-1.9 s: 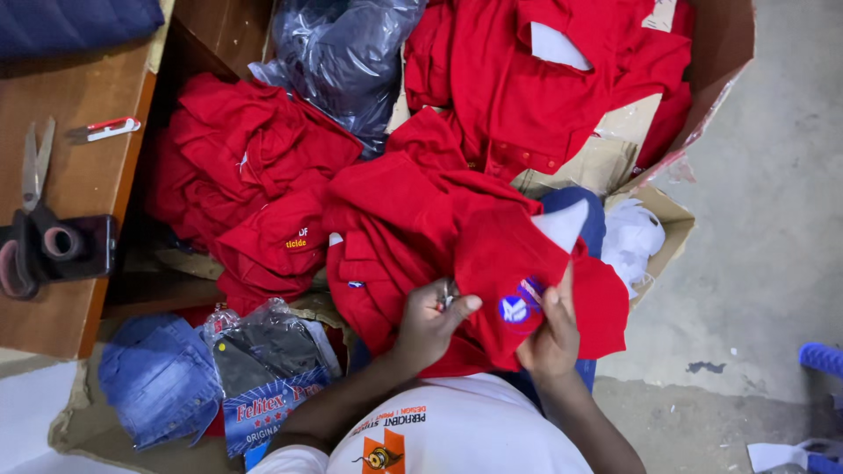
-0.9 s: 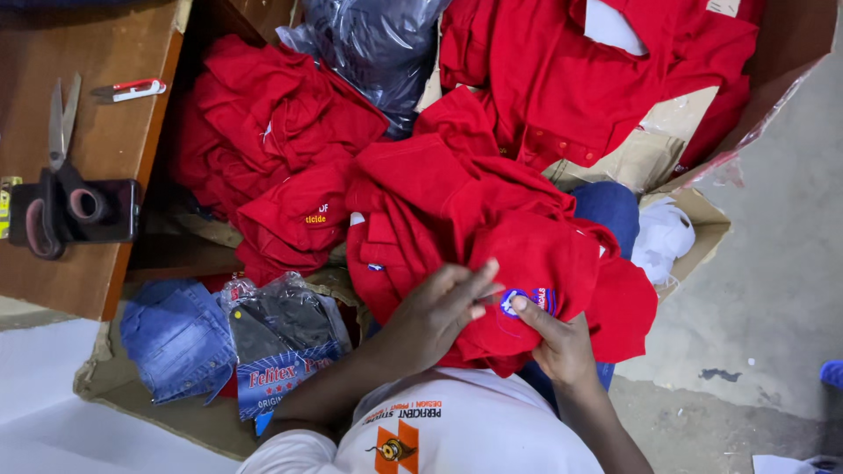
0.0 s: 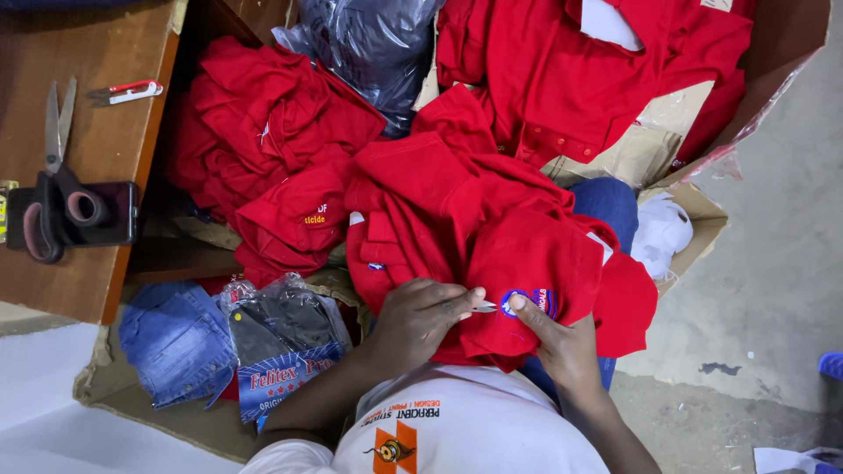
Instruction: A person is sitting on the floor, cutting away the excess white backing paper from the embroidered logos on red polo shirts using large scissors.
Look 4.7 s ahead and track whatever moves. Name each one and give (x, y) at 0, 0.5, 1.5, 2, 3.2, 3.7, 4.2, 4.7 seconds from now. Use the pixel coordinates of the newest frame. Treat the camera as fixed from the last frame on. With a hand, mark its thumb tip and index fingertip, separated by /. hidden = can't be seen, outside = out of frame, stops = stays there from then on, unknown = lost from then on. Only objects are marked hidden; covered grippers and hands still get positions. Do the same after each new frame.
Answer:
small metal thread snips: (482, 307) (483, 308) (487, 309) (514, 333) (515, 325) (517, 327) (513, 321) (505, 315)
left hand: (466, 307)/(482, 294) (464, 309)/(484, 296) (474, 314)/(488, 300) (502, 347)/(514, 317) (501, 336)/(514, 312) (503, 339)/(513, 316) (503, 333)/(510, 312) (501, 326)/(503, 303)
right hand: (515, 299)/(529, 265) (515, 298)/(532, 263) (528, 290)/(535, 259) (523, 317)/(568, 284) (548, 306)/(561, 279) (516, 313)/(568, 285) (517, 309)/(569, 278) (509, 315)/(577, 280)

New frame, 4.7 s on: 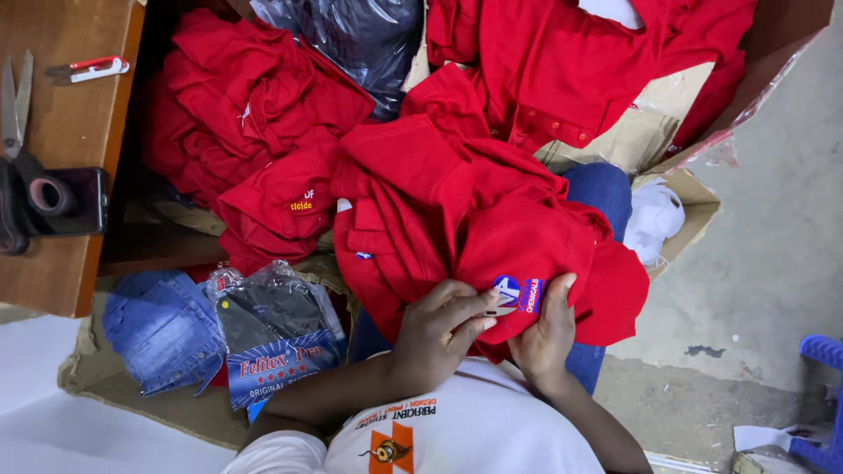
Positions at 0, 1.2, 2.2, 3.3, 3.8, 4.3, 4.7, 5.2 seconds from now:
left hand: (494, 318)/(496, 295) (497, 326)/(504, 304) (498, 317)/(507, 298) (491, 314)/(498, 285) (491, 308)/(495, 291) (505, 323)/(513, 302) (479, 304)/(491, 294) (509, 312)/(512, 290)
right hand: (502, 304)/(572, 269) (519, 297)/(569, 276) (503, 309)/(571, 272) (530, 300)/(554, 274) (525, 294)/(557, 269) (526, 293)/(535, 273) (527, 310)/(504, 287) (548, 286)/(547, 272)

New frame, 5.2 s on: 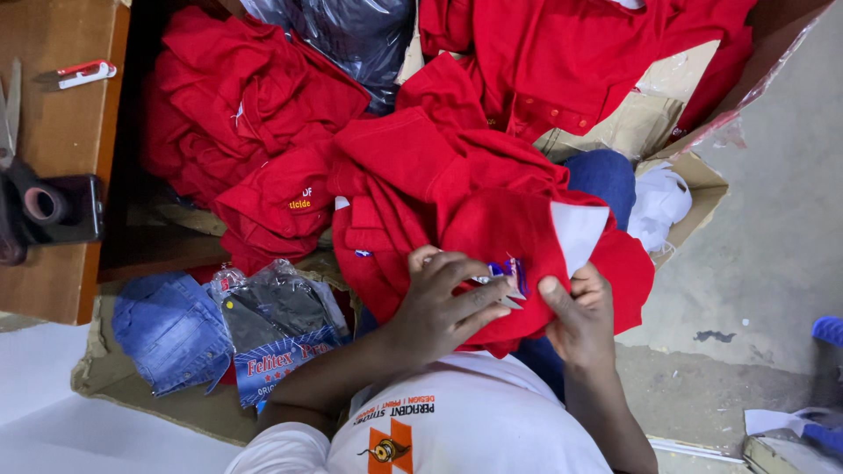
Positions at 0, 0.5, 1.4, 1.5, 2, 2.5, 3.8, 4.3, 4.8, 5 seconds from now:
small metal thread snips: (501, 291) (503, 281) (500, 275) stops
left hand: (509, 309)/(511, 287) (508, 294)/(512, 273) (506, 291)/(509, 270) (503, 291)/(505, 272) (505, 287)/(505, 267) (506, 282)/(506, 263) (499, 293)/(505, 276) (502, 287)/(502, 270) stops
right hand: (549, 280)/(548, 265) (535, 264)/(542, 257) (533, 265)/(541, 258) (534, 265)/(541, 256) (530, 261)/(537, 254) (532, 269)/(546, 262) (524, 269)/(538, 264) stops

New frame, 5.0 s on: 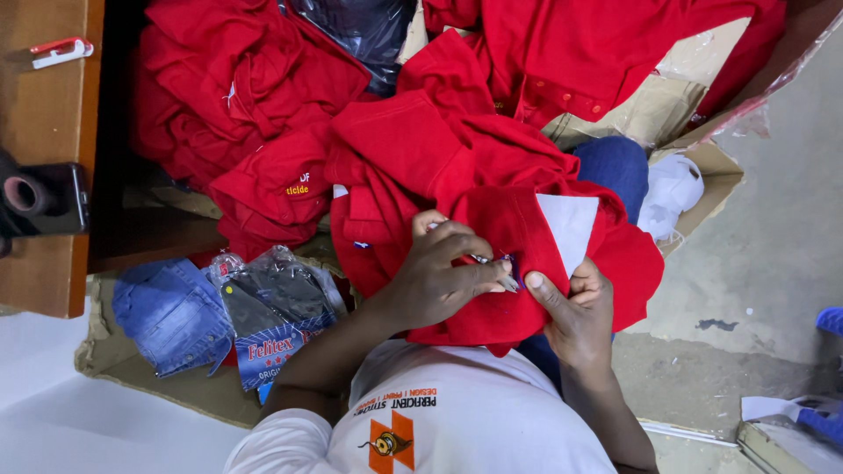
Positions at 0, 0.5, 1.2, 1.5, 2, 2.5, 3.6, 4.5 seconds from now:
small metal thread snips: (501, 275) (507, 275) (506, 275) (507, 278) (477, 253) (488, 210) (363, 222) (223, 296)
red polo shirt: (477, 213) (479, 215) (480, 216) (478, 221) (474, 230) (505, 194) (620, 28) outside
red polo shirt: hidden hidden hidden hidden hidden hidden (449, 195) (492, 120)
left hand: (504, 287)/(502, 273) (513, 278)/(512, 273) (516, 282)/(514, 273) (513, 284)/(513, 273) (473, 255)/(478, 230) (492, 209)/(508, 191) (406, 219)/(422, 197) (286, 246)/(256, 223)
right hand: (530, 271)/(544, 267) (536, 267)/(550, 266) (539, 268)/(551, 267) (544, 272)/(554, 270) (540, 261)/(553, 226) (607, 148)/(622, 126) (490, 218)/(491, 208) (629, 245)/(643, 228)

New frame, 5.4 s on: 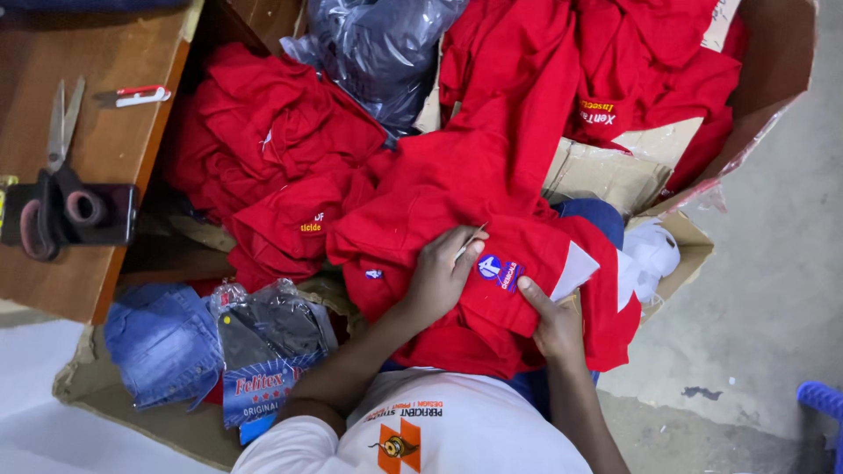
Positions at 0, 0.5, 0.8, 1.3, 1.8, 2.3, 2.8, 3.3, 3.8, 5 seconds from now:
small metal thread snips: (472, 240) (485, 292) (490, 292) (492, 293) (495, 296) (497, 294) (496, 292) (491, 284) (483, 290) (487, 283)
left hand: (480, 241)/(487, 233) (481, 307)/(486, 277) (484, 307)/(489, 278) (485, 307)/(491, 279) (489, 308)/(495, 281) (491, 307)/(497, 279) (492, 304)/(497, 284) (484, 301)/(491, 274) (478, 294)/(494, 284) (482, 297)/(488, 276)
right hand: (523, 277)/(543, 249) (531, 276)/(540, 252) (538, 279)/(549, 255) (537, 279)/(550, 257) (538, 279)/(551, 261) (535, 276)/(550, 261) (536, 272)/(551, 261) (540, 283)/(555, 265) (537, 288)/(547, 266) (539, 291)/(549, 262)

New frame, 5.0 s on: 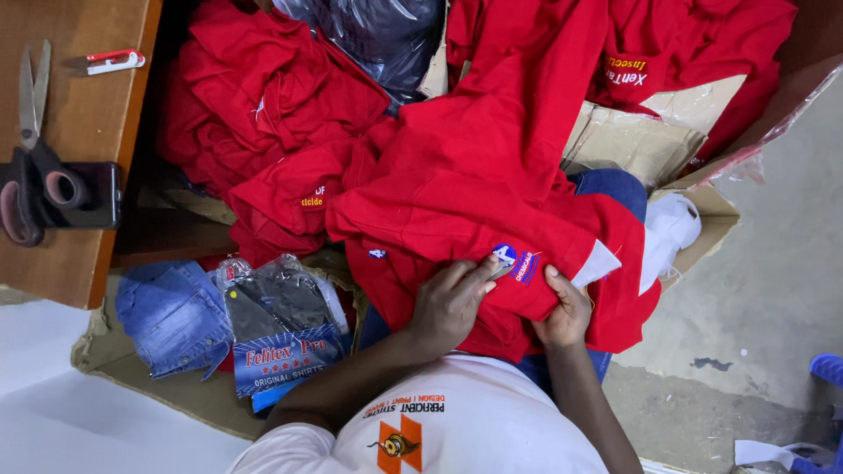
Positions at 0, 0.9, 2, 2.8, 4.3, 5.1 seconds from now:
small metal thread snips: (498, 270) (504, 279) (500, 275) (498, 268) (513, 298) (514, 297)
left hand: (492, 284)/(498, 263) (492, 290)/(502, 273) (489, 288)/(500, 268) (490, 280)/(500, 261) (508, 316)/(512, 288) (512, 316)/(515, 288)
right hand: (552, 273)/(564, 242) (553, 272)/(567, 242) (555, 271)/(564, 244) (550, 272)/(560, 244) (525, 277)/(545, 247) (518, 292)/(546, 254)

